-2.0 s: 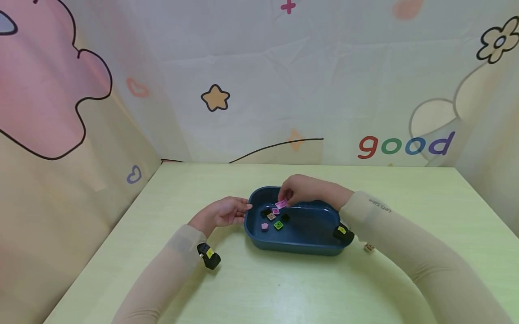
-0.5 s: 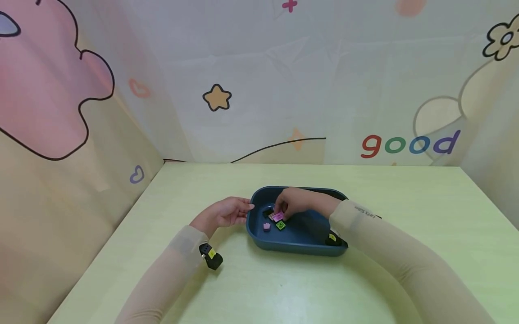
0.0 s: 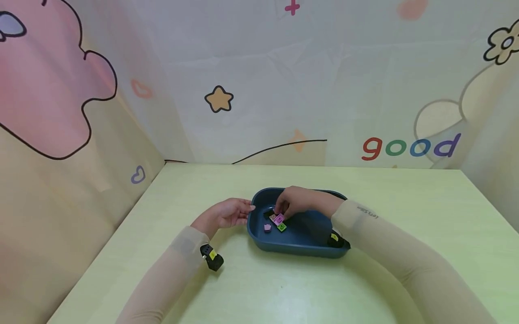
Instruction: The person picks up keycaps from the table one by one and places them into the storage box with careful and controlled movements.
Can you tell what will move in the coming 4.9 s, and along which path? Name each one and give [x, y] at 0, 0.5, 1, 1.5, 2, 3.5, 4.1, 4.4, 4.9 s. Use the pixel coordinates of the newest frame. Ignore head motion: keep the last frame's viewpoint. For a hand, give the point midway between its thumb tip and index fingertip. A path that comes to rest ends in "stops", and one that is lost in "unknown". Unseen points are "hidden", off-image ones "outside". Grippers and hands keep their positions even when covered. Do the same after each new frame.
right hand: [280, 213] [285, 201] [301, 192] [325, 193] [348, 199] [373, 218] stops

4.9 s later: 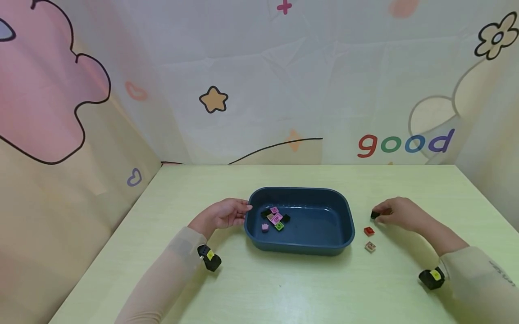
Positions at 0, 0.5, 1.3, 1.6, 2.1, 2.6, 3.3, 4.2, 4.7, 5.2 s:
black keycap: [375, 214] [378, 208] [362, 190] [357, 186] [344, 175] [319, 177] [286, 191] [270, 206] [265, 213] [263, 219]
right hand: [371, 212] [374, 206] [357, 191] [354, 187] [342, 176] [318, 177] [287, 190] [271, 203] [267, 209] [264, 216]

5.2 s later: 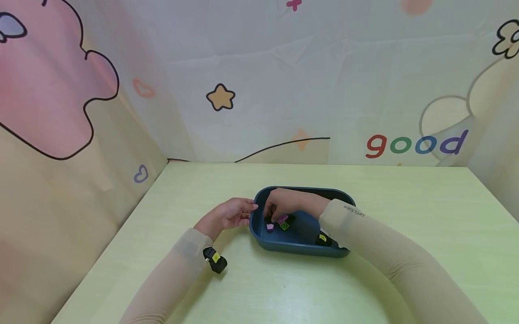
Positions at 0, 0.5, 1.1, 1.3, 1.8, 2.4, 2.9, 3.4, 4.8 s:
right hand: [269, 215] [269, 216] [269, 218] [269, 215] [272, 206] [284, 197] [301, 192] [330, 195] [371, 224]

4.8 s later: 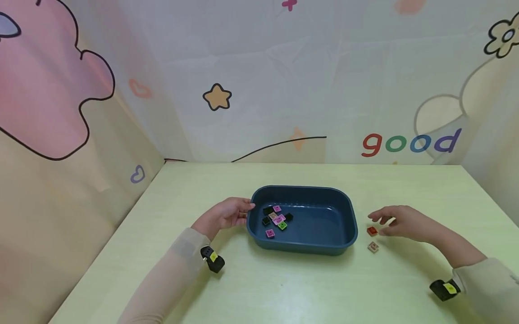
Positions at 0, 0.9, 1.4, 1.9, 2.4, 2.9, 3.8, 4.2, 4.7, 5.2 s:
red keycap: [372, 231] [372, 231] [372, 230] [376, 218] [373, 198] [355, 187] [303, 182] [288, 190] [278, 203] [271, 213]
right hand: [367, 222] [366, 228] [367, 227] [370, 217] [367, 200] [351, 188] [303, 184] [290, 190] [279, 202] [273, 210]

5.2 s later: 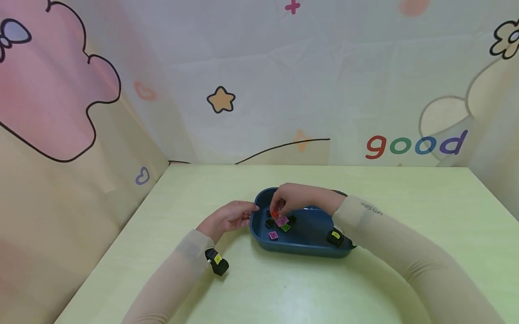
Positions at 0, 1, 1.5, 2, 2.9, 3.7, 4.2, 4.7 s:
red keycap: [275, 215] [273, 224] stops
right hand: [276, 212] [275, 221] [274, 222] [274, 222] [278, 207] [315, 193] [346, 200] [368, 221]

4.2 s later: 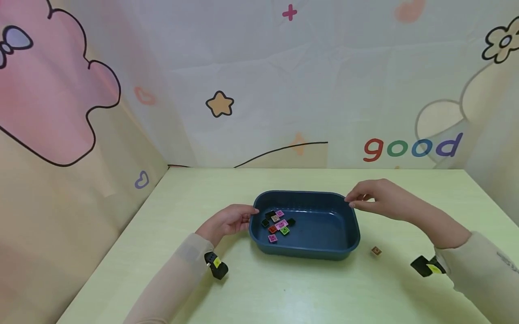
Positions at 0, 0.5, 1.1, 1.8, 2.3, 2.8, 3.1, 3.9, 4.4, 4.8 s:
beige keycap: [375, 251] [375, 251] [375, 251] [376, 251] [376, 250] [378, 238] [377, 229] [344, 197] [319, 195] [304, 197]
right hand: [344, 203] [366, 223] [373, 242] [370, 245] [370, 245] [371, 235] [371, 226] [341, 198] [318, 194] [304, 195]

